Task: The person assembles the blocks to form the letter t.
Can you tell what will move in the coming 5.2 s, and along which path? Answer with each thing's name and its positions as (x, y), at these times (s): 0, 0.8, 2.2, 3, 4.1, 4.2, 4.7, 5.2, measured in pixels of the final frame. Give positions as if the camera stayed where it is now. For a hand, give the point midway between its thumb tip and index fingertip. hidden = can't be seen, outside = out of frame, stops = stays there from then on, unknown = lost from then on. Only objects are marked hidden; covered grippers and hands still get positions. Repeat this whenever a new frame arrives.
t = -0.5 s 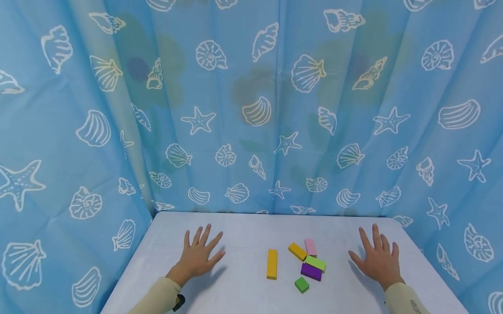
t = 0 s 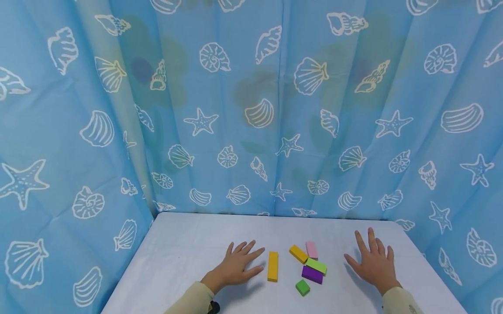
long yellow block: (273, 266) (273, 266) (254, 263) stops
short yellow block: (299, 254) (299, 254) (299, 254) (299, 254) (288, 251) (288, 251) (283, 250) (277, 246)
left hand: (267, 253) (279, 265) (260, 263) (260, 263) unknown

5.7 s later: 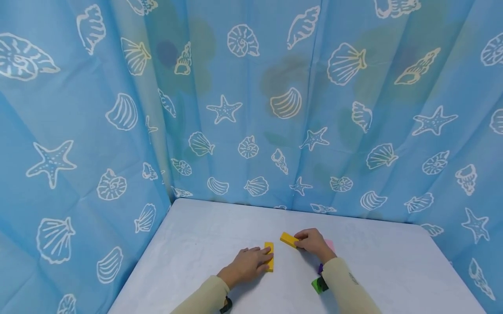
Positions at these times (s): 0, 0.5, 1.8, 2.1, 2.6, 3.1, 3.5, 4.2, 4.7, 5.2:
short yellow block: (289, 240) (285, 239) (270, 236) (268, 236) (264, 237) stops
right hand: (298, 237) (292, 235) (278, 233) (276, 233) (271, 233) stops

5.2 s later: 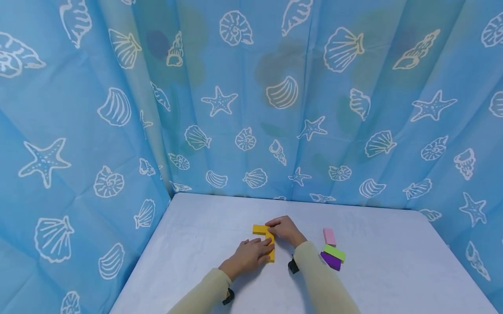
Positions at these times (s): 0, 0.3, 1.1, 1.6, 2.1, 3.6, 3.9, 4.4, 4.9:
right hand: (270, 225) (270, 223) (271, 225) (271, 223) (284, 217) (327, 222) (330, 224) (332, 227) (327, 232)

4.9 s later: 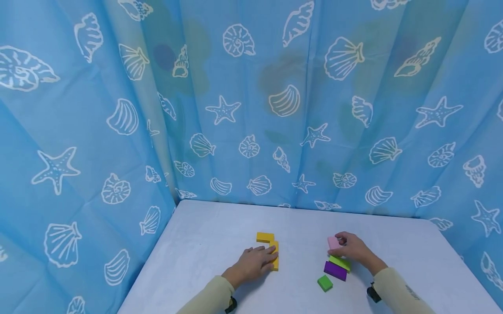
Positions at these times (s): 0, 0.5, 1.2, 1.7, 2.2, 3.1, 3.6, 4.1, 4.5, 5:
pink block: (334, 244) (330, 244) (330, 244) (326, 241) (322, 240) (312, 238) (304, 238) (297, 237) (292, 237) (287, 238)
right hand: (333, 241) (330, 241) (335, 241) (331, 237) (327, 235) (320, 234) (311, 234) (304, 232) (300, 232) (294, 233)

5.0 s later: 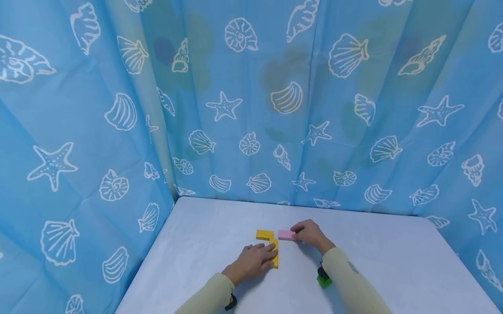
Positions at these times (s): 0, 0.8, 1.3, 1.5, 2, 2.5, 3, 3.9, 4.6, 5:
right hand: (294, 230) (291, 232) (290, 232) (290, 232) (290, 232) (289, 232) (290, 231) (314, 228) (329, 240) (336, 248)

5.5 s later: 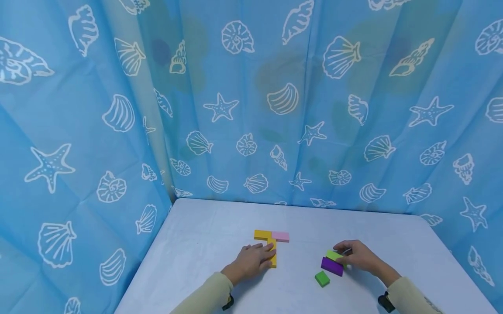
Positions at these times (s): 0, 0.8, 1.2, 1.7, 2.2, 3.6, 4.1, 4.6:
lime green rectangular block: (336, 257) (337, 254) (338, 254) (335, 253) (333, 247) (322, 237) (317, 236) (312, 232)
right hand: (334, 251) (335, 246) (337, 247) (334, 247) (332, 241) (322, 234) (319, 230) (314, 227)

